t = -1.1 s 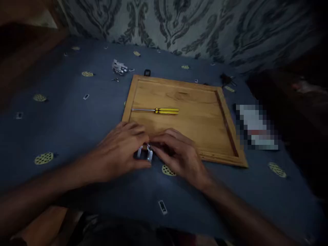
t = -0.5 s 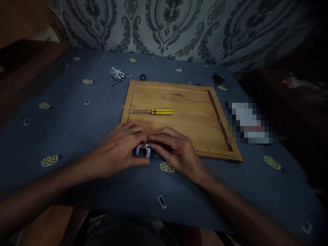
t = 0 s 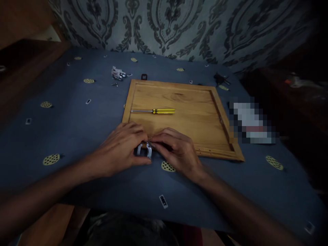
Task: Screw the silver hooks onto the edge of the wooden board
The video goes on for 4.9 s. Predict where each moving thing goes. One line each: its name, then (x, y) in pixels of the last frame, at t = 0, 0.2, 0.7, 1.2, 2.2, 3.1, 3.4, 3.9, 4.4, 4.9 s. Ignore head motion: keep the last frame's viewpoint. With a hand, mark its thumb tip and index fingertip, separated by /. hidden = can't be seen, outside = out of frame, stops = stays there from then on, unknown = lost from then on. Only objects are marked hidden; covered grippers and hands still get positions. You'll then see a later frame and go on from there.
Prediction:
yellow and black screwdriver: (157, 111) (157, 111) (157, 111) (157, 111) (157, 111) (172, 108) (220, 105) (195, 119) (180, 122) (173, 123)
right hand: (151, 142)/(148, 144) (151, 143)/(147, 144) (150, 144)/(146, 144) (152, 144)/(148, 133) (151, 144)/(149, 133) (178, 110)/(180, 108) (224, 88)/(234, 102) (183, 117)/(187, 123) (169, 125)/(168, 129) (163, 125)/(167, 130)

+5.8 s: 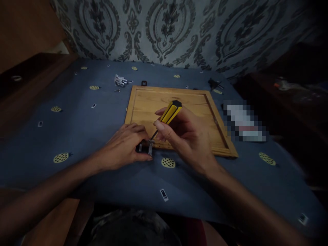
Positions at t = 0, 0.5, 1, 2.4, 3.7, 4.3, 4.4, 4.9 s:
yellow and black screwdriver: (167, 118) (167, 118) (174, 119) (168, 116) (188, 112) (177, 117) (174, 118) (159, 115)
right hand: (151, 124)/(159, 122) (150, 124)/(165, 123) (155, 124)/(169, 125) (155, 123)/(156, 124) (169, 119)/(178, 121) (161, 124)/(170, 125) (160, 124)/(166, 121) (147, 121)/(163, 125)

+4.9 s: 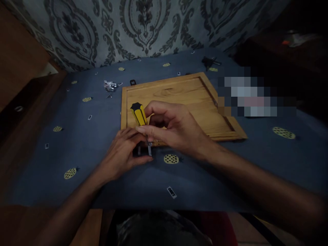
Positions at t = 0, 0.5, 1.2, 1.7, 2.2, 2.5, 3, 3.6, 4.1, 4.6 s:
yellow and black screwdriver: (141, 119) (145, 119) (159, 112) (153, 115) (155, 118) (158, 118) (163, 116) (160, 116) (155, 119) (156, 120)
right hand: (131, 128)/(148, 128) (138, 132)/(150, 127) (145, 120)/(166, 121) (144, 127)/(151, 122) (144, 131)/(154, 126) (145, 130)/(157, 126) (148, 123)/(162, 122) (146, 123)/(162, 123) (145, 133)/(159, 126) (146, 131)/(151, 127)

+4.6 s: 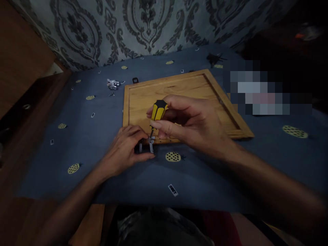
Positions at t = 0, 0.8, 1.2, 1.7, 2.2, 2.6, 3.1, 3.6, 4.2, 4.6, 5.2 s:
yellow and black screwdriver: (157, 115) (163, 110) (158, 113) (164, 109) (161, 113) (160, 113) (164, 112) (162, 113) (156, 115) (154, 116) (160, 115)
right hand: (147, 126)/(153, 123) (147, 119)/(167, 117) (147, 120)/(153, 119) (152, 110)/(164, 116) (144, 122)/(162, 122) (145, 124)/(158, 119) (146, 120)/(169, 119) (145, 120)/(165, 120) (143, 130)/(158, 122) (146, 129)/(152, 123) (143, 125)/(165, 120)

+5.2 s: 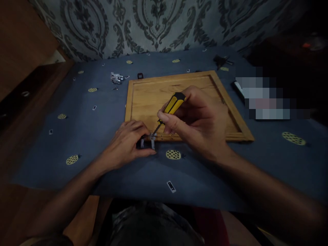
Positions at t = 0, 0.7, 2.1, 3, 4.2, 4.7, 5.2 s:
yellow and black screwdriver: (169, 109) (169, 109) (165, 113) (168, 111) (163, 112) (174, 106) (169, 110)
right hand: (152, 119)/(172, 115) (152, 118)/(169, 115) (148, 127)/(168, 120) (150, 123)/(173, 119) (152, 121)/(160, 117) (156, 113)/(180, 114) (151, 121)/(169, 116)

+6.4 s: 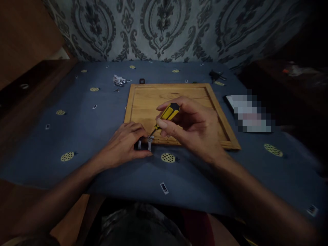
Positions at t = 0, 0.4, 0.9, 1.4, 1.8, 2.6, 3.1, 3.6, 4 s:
yellow and black screwdriver: (166, 117) (166, 118) (167, 120) (171, 112) (165, 115) (161, 119) (162, 119) (176, 112) (168, 118)
right hand: (151, 125)/(162, 117) (149, 128)/(171, 123) (148, 127)/(168, 124) (156, 116)/(163, 116) (152, 120)/(160, 122) (151, 127)/(158, 124) (150, 127)/(157, 122) (156, 116)/(177, 120) (152, 121)/(168, 125)

